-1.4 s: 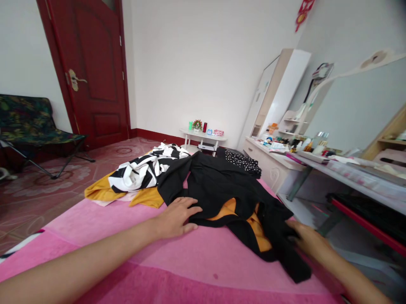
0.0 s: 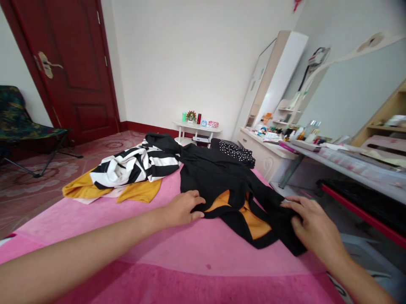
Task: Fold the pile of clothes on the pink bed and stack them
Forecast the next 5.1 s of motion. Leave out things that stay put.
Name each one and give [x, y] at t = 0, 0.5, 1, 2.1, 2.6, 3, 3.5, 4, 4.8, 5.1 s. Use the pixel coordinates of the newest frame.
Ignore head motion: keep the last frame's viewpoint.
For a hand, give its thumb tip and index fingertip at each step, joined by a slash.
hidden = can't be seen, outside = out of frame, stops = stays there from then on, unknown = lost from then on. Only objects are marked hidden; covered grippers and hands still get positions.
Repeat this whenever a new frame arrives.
black sweater with orange lining: [222, 182] [217, 182] [205, 192] [212, 176] [212, 202] [211, 218] [209, 202] [210, 207] [211, 208] [210, 215]
left hand: [201, 212]/[207, 203] [171, 187]/[185, 187] [134, 216]/[145, 210] [123, 164]/[144, 161] unknown
right hand: [297, 215]/[283, 206] [263, 219]/[254, 205] [252, 237]/[242, 243] [326, 195]/[307, 187] unknown

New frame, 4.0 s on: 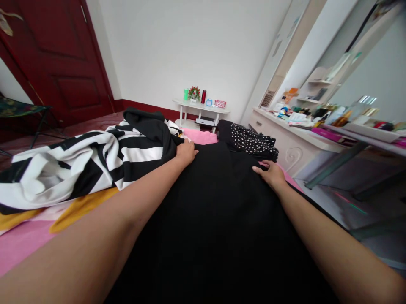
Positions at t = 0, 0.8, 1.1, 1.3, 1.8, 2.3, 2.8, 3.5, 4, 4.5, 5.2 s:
black sweater with orange lining: [216, 215] [217, 217] [215, 230] [213, 240] [210, 235] [194, 229] [199, 223] [204, 236] [192, 265] [187, 261] [237, 249]
left hand: [198, 151]/[194, 144] [188, 145]/[188, 138] [201, 161]/[199, 148] [211, 175]/[207, 163] [199, 177]/[193, 166] [182, 137]/[176, 119] [164, 137]/[161, 131] [188, 114]/[206, 96] [135, 226]/[156, 192] [79, 295]/[82, 279] outside
right hand: [253, 168]/[262, 163] [262, 167]/[266, 160] [251, 170]/[260, 158] [241, 171]/[250, 161] [233, 187]/[238, 177] [235, 187]/[239, 178] [235, 187]/[239, 177] [255, 179]/[254, 174] [286, 181]/[287, 170] [214, 174]/[212, 175] [271, 171]/[269, 159]

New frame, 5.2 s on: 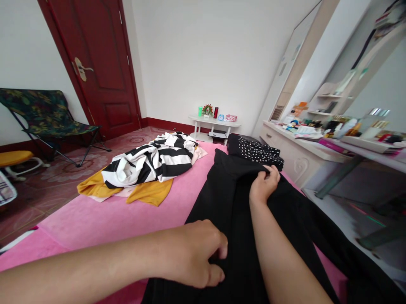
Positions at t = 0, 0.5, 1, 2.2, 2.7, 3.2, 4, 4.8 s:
black sweater with orange lining: [236, 220] [231, 223] [235, 214] [245, 227] [245, 228] [246, 230] stops
left hand: [221, 282]/[224, 266] [227, 191]/[225, 174] [227, 194]/[218, 176] [226, 193]/[217, 178] [226, 194]/[222, 180] [228, 198]/[233, 190] stops
right hand: [265, 174]/[264, 165] [270, 174]/[272, 162] [215, 166]/[220, 161] [275, 188]/[279, 185] unknown

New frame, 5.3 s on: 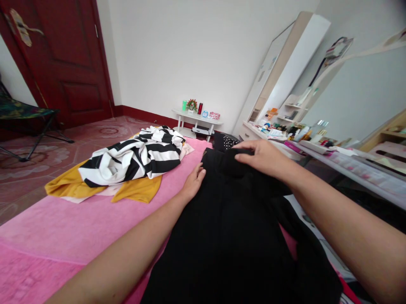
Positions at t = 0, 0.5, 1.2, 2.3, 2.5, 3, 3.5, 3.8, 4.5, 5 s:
black sweater with orange lining: [225, 228] [219, 235] [216, 230] [219, 205] [218, 207] [215, 208] [214, 200] [209, 198] [198, 203] [201, 206]
left hand: [205, 170]/[203, 163] [201, 169]/[200, 165] [202, 168]/[202, 166] [214, 156]/[215, 150] [212, 161]/[215, 158] [206, 178]/[205, 165] [203, 185]/[204, 174] [201, 185]/[206, 177] [179, 171]/[181, 167] [180, 172]/[183, 168]
right hand: [238, 157]/[231, 153] [266, 243]/[224, 219] [235, 241]/[234, 264] [238, 183]/[231, 178] [236, 186]/[230, 178] [230, 185]/[224, 179] [202, 158]/[205, 158] [203, 159]/[207, 157] [181, 161]/[183, 155] [175, 278]/[164, 247]

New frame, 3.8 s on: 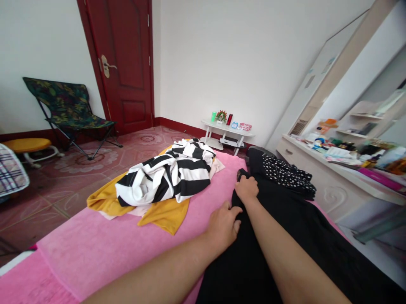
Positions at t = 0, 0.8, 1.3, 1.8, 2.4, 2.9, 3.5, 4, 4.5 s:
black sweater with orange lining: [247, 241] [231, 245] [244, 266] [264, 277] [260, 256] [263, 272] [261, 264] [257, 230] [258, 222]
left hand: [238, 222]/[244, 211] [209, 195]/[213, 190] [211, 197]/[214, 193] [219, 232]/[222, 213] [247, 231]/[243, 210] [251, 238]/[259, 225] [242, 212]/[237, 185] [237, 227]/[250, 229] [243, 223]/[250, 222]
right hand: [238, 181]/[242, 179] [211, 182]/[214, 174] outside outside [348, 272]/[350, 269] [325, 136]/[317, 129] [322, 274]/[309, 254] [279, 173]/[276, 175] [270, 165]/[271, 166]

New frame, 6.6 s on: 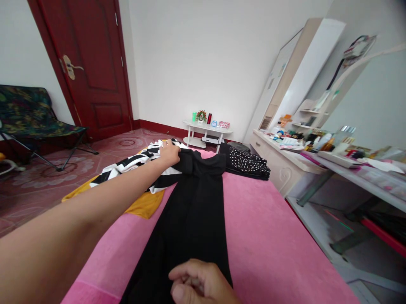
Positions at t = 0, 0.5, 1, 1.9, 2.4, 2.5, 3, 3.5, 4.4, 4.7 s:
black sweater with orange lining: [193, 220] [194, 232] [200, 228] [195, 191] [195, 190] [196, 187] [198, 215] [191, 215] [191, 216] [194, 228]
right hand: [173, 288]/[168, 277] [217, 235]/[213, 225] [227, 208]/[222, 207] [208, 165]/[208, 159] [213, 168]/[213, 163] [212, 169]/[213, 164] [206, 186]/[209, 177] [207, 186]/[211, 177] [223, 182]/[217, 179] [214, 185]/[214, 179]

